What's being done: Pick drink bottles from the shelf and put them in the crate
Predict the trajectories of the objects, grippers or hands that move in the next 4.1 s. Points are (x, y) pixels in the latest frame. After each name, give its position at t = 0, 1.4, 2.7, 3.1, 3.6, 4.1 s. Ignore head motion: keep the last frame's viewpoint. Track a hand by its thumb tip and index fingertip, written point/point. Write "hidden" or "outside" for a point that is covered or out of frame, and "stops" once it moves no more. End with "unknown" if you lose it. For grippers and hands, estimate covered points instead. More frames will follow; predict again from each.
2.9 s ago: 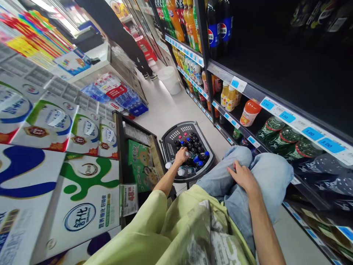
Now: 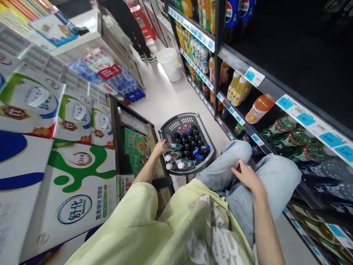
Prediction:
left hand: (168, 149)/(167, 145) (172, 149)/(171, 144) (253, 159)/(253, 148) (256, 154)/(254, 152) (252, 147)/(252, 145) (255, 152)/(255, 147)
right hand: (232, 168)/(237, 169) (232, 168)/(237, 169) (245, 168)/(251, 160) (246, 165)/(252, 155) (253, 155)/(250, 152) unknown

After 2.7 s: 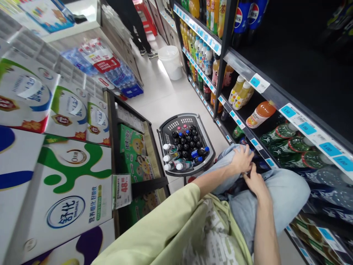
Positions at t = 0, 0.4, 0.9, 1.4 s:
left hand: (253, 163)/(253, 152) (256, 158)/(254, 156) (252, 152)/(251, 150) (255, 156)/(254, 151)
right hand: (245, 172)/(250, 164) (246, 169)/(252, 159) (255, 160)/(251, 157) outside

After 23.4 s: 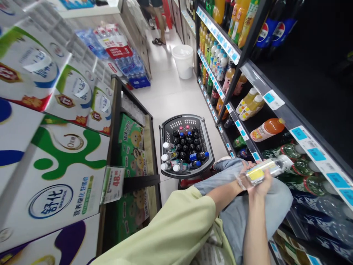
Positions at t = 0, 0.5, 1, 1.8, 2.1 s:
clear bottle with yellow label: (264, 172) (264, 170) (258, 171) (220, 167) (212, 174)
right hand: (265, 169)/(260, 162) (269, 167)/(268, 164) (262, 166)/(258, 160) (213, 176)/(215, 163) (212, 188)/(210, 172)

